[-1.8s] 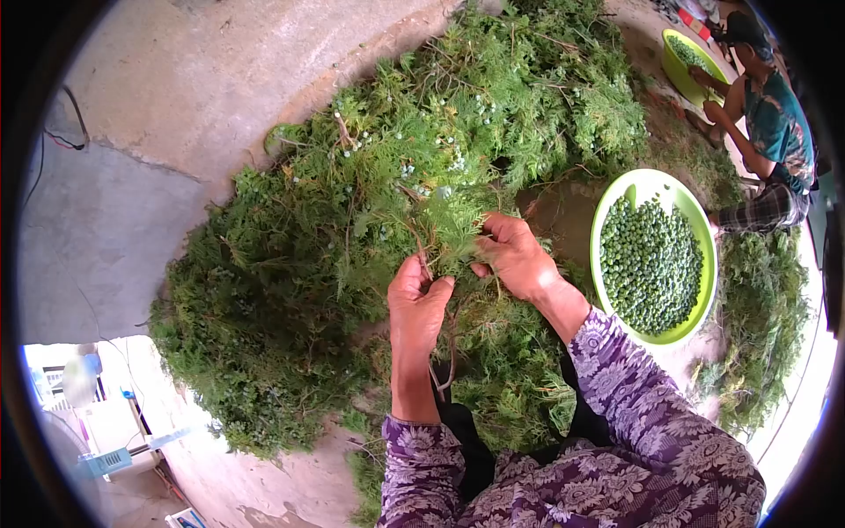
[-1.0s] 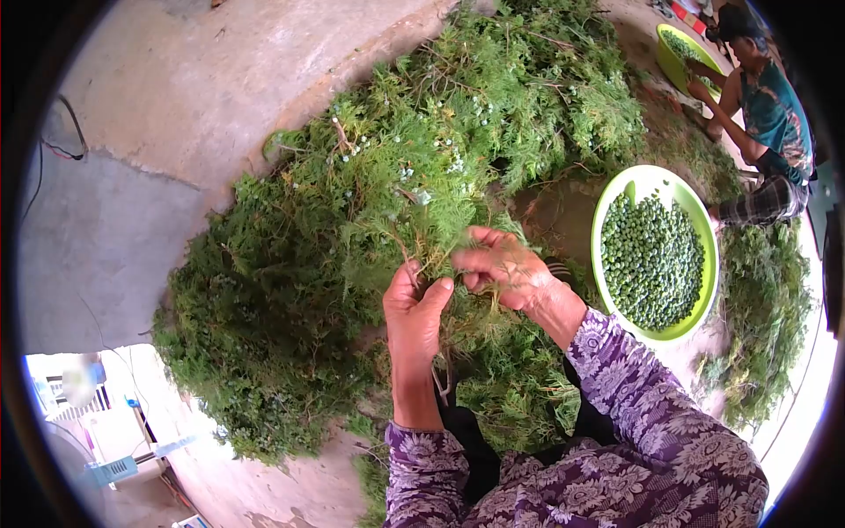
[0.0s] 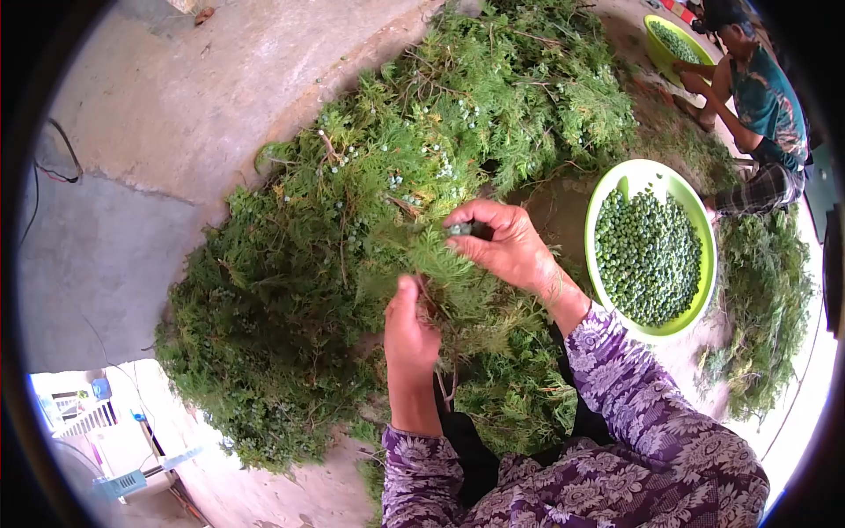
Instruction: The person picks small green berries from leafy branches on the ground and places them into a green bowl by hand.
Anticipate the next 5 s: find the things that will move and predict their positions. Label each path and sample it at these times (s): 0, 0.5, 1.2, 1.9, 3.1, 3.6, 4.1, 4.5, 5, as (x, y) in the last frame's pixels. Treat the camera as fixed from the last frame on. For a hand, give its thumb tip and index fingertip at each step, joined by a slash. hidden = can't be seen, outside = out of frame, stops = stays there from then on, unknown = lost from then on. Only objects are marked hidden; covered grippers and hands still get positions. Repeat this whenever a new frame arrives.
leafy cypress branch: (436, 271) (429, 270) (428, 265) (419, 280) (441, 274) (431, 286) (437, 288) (461, 292) (472, 286)
handful of green berries: (461, 230) (459, 233) (466, 228) (473, 223) hidden (494, 208) (477, 233) (479, 218) (482, 199)
left hand: (444, 289)/(443, 271) (418, 274)/(416, 274) (391, 285)/(400, 284) (405, 282)/(392, 282) (461, 292)/(466, 295) (439, 308)/(448, 318) (470, 346)/(467, 323) (506, 361)/(496, 334) (505, 319)/(478, 328)
right hand: (450, 251)/(447, 229) (453, 247)/(446, 234) (489, 187)/(473, 196) (504, 172)/(443, 194) (450, 244)/(456, 239) (495, 176)/(483, 187) (465, 198)/(449, 211) (454, 217)/(446, 220) (463, 208)/(458, 201)

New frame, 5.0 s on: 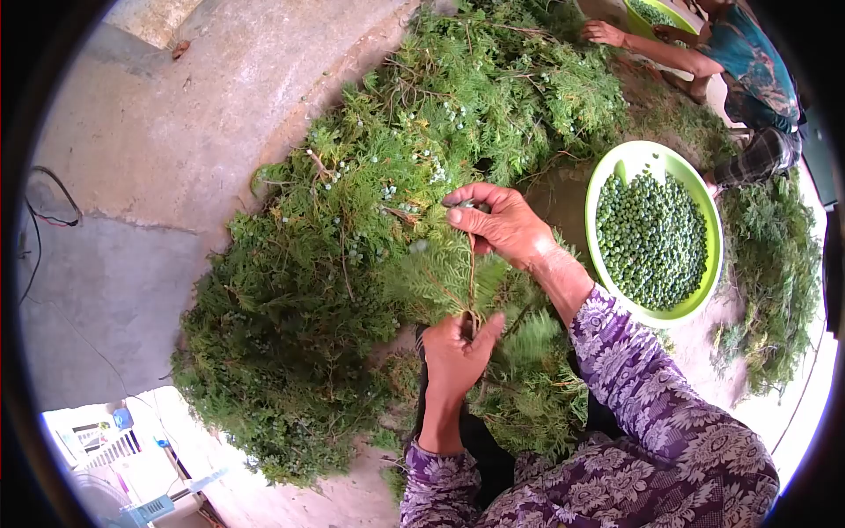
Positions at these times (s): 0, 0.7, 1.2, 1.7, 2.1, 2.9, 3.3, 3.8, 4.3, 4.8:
leafy cypress branch: (469, 293) (472, 298) (507, 313) (503, 316) (493, 315) (487, 310) (493, 314) (506, 329) (507, 350) (501, 356)
handful of green berries: (469, 206) (478, 205) (516, 202) (481, 249) (468, 242) (474, 227) (546, 180) hidden hidden hidden
left hand: (505, 323)/(479, 334) (465, 304)/(472, 324) (472, 325)/(470, 345) (473, 347)/(467, 354) (463, 343)/(459, 348) (463, 325)/(461, 335) (466, 327)/(462, 340) (480, 316)/(480, 330) (493, 332)/(482, 349) (487, 343)/(482, 354)
right hand: (450, 217)/(446, 210) (460, 215)/(454, 204) (505, 179)/(499, 181) (471, 230)/(468, 256) (475, 224)/(456, 230) (456, 236)/(454, 226) (539, 176)/(539, 165) (693, 205)/(701, 201) (670, 182)/(660, 174) (526, 281)/(509, 260)

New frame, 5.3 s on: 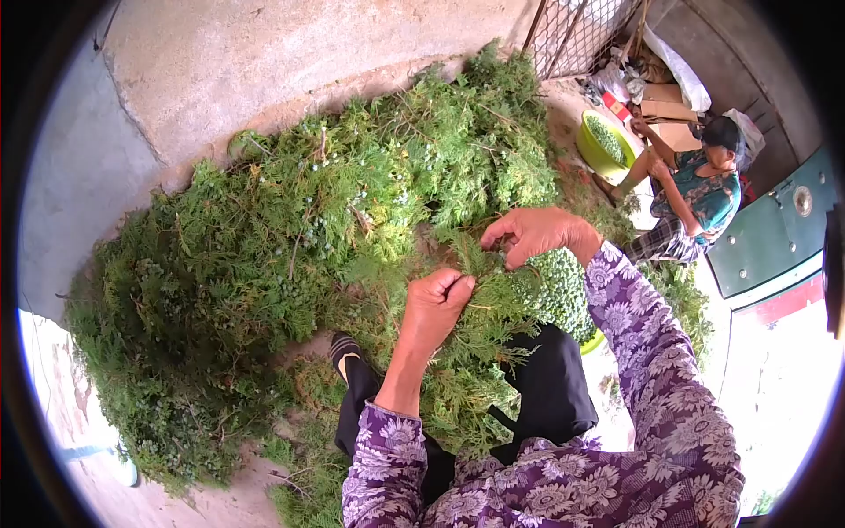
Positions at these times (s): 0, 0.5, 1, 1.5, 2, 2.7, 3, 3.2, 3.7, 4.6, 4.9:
leafy cypress branch: (482, 297) (463, 286) (468, 281) (413, 261) (392, 249) (399, 232) (408, 234) (403, 239) (397, 247) (421, 249) (419, 248)
handful of green berries: hidden hidden hidden hidden hidden hidden (464, 201) (438, 213) (414, 221) (436, 225) (475, 204)
left hand: (472, 279)/(466, 292) (446, 264)/(444, 279) (480, 299)/(473, 285) (394, 270)/(390, 266) (345, 260)/(355, 255) (352, 246)/(343, 246) (396, 236)/(367, 221) (425, 249)/(398, 226) (394, 247)/(358, 252) (411, 249)/(396, 247) (394, 250)/(397, 265)
right hand: (507, 264)/(488, 248) (515, 234)/(502, 219) (515, 207)/(511, 200) (575, 233)/(576, 232) (497, 263)/(490, 253) (412, 287)/(420, 296) (416, 280)/(423, 281) (404, 301)/(405, 297) (411, 290)/(406, 278) (446, 230)/(444, 218) (481, 198)/(475, 195)

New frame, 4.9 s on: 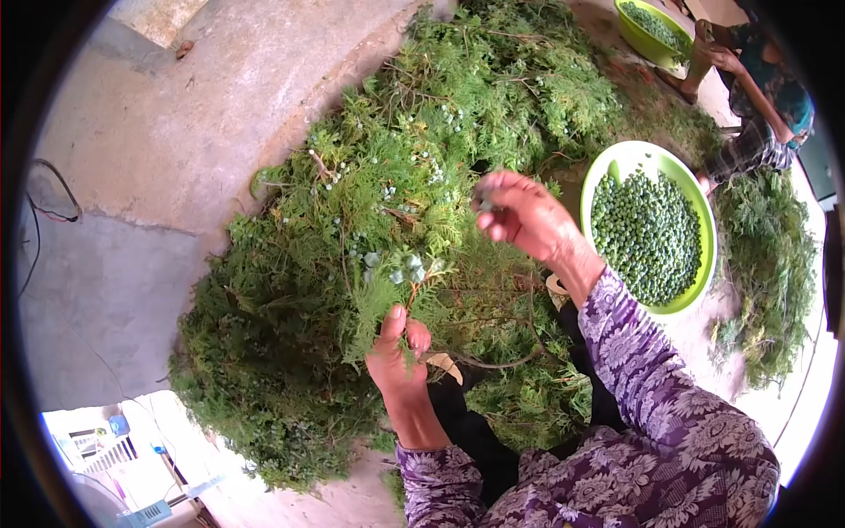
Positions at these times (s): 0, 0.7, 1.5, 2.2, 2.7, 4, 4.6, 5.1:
handful of green berries: (485, 202) hidden hidden (453, 249) hidden (481, 263) (491, 250) (478, 266)
left hand: (390, 307)/(400, 319) (395, 305)/(404, 325) (418, 306)/(421, 315) (428, 305)/(432, 322) (418, 313)/(419, 327) (424, 321)/(410, 313) (435, 327)/(411, 313) (448, 330)/(435, 315)
right hand: (490, 193)/(481, 188) (448, 271)/(447, 264) (452, 296)/(428, 257) (456, 274)/(444, 251) (449, 246)/(426, 246) (461, 244)/(460, 259) (467, 245)/(468, 249) (458, 289)/(451, 288)

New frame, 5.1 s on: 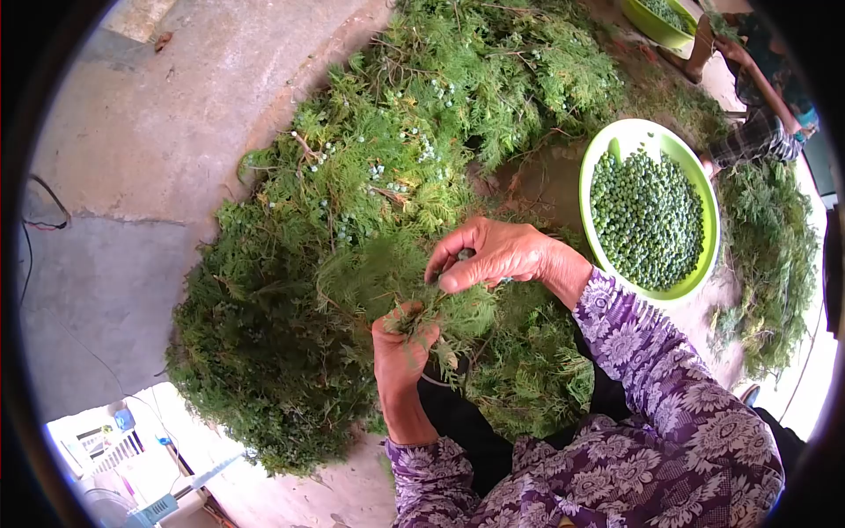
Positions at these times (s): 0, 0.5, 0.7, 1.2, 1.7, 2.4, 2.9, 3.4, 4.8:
leafy cypress branch: (420, 290) (427, 285) (427, 285) (416, 293) (407, 279) (399, 255) (388, 260) (403, 294) (323, 411)
handful of green berries: (465, 255) (501, 208) (513, 191) (540, 156) hidden hidden hidden hidden hidden
left hand: (435, 321)/(421, 306) (457, 312)/(448, 293) (460, 309)/(445, 293) (329, 337)/(349, 320) (290, 352)/(306, 343) (276, 334)/(295, 337) (277, 331)/(292, 331) (327, 291)/(261, 319) (429, 316)/(411, 313)
right hand: (442, 282)/(437, 278) (441, 260)/(441, 254) (443, 250)/(443, 245) (531, 134)/(527, 135) (665, 176)/(677, 172) (574, 193)/(570, 184) (486, 316)/(454, 269) (472, 299)/(448, 285) (357, 452)/(347, 444)

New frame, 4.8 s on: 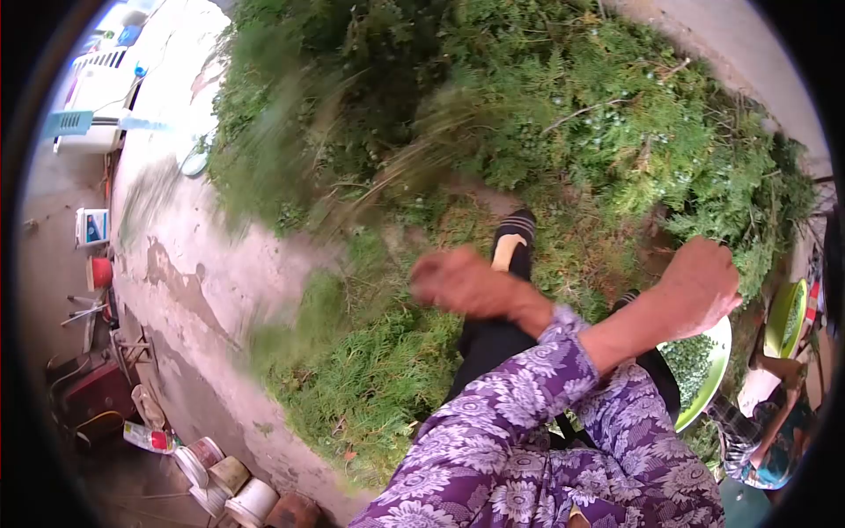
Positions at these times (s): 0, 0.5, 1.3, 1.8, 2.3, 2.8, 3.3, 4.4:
leafy cypress branch: (330, 178) (348, 335) stops
small cypress sprig: hidden hidden hidden (561, 198) (582, 231) (644, 212) (668, 258) (682, 274)
left hand: (729, 306)/(719, 287) (725, 300)/(711, 282) (716, 326)/(720, 285) (685, 310)/(697, 279) (691, 311)/(695, 283) (652, 299)/(672, 233) (657, 304)/(664, 278) (661, 307)/(665, 296)
right hand: (450, 286)/(427, 258) (542, 274)/(548, 264) (566, 221)/(570, 212) (560, 211)/(556, 202) (593, 218)/(589, 211) (661, 212)/(638, 201) (682, 279)/(679, 249) (680, 284)/(680, 261)

